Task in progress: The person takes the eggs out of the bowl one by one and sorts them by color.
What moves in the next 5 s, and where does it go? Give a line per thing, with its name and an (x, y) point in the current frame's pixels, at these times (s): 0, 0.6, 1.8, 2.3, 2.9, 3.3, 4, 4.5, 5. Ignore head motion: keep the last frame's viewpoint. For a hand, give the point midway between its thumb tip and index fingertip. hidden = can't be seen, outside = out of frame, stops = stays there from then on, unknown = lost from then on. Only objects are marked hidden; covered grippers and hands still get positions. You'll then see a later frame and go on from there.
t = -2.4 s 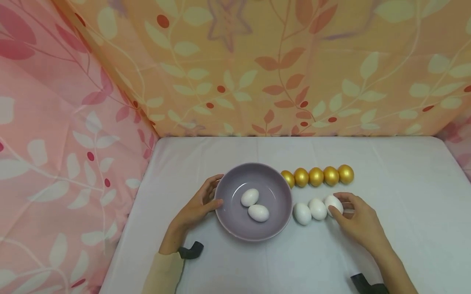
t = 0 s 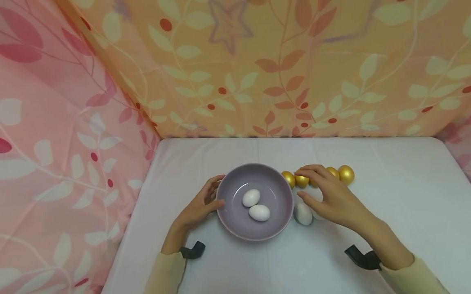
white egg: (251, 198) (251, 198) (251, 198) (249, 199) (245, 199) (249, 197) (261, 187) (270, 185) (293, 187)
right hand: (298, 186) (268, 190) (248, 200) (250, 204) (244, 201) (248, 201) (258, 190) (269, 188) (294, 189)

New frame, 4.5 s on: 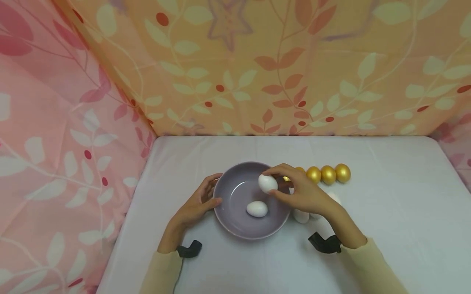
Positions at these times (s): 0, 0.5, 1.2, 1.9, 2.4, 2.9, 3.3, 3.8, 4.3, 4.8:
white egg: (268, 184) (291, 186) (318, 192) (340, 193) (349, 197) (347, 202) stops
right hand: (267, 186) (292, 188) (318, 193) (340, 195) (350, 195) (346, 201) (345, 202) (344, 199) (347, 199) (325, 192)

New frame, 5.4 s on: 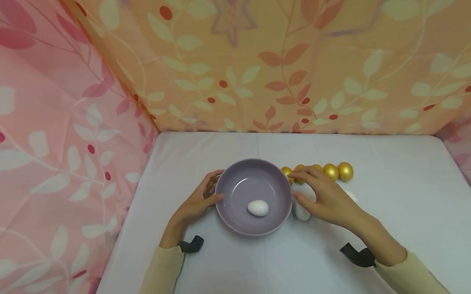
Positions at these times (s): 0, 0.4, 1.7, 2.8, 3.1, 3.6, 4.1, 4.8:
white egg: (258, 208) (258, 208) (258, 208) (253, 208) (253, 208) (258, 202) (272, 196) (290, 188)
right hand: (292, 187) (269, 190) (255, 207) (253, 211) (252, 211) (257, 206) (271, 199) (289, 190)

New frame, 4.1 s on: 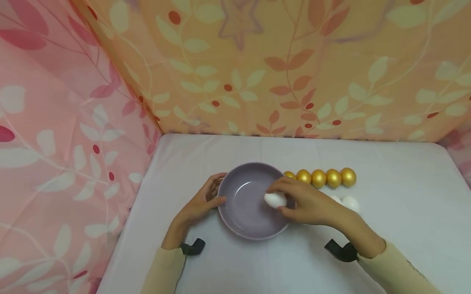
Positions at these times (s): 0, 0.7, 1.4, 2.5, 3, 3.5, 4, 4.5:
white egg: (275, 199) (293, 192) (318, 188) (369, 193) (379, 201) (375, 206) (371, 207) (368, 207)
right hand: (274, 203) (293, 194) (318, 191) (370, 192) (379, 199) (374, 205) (370, 205) (370, 205)

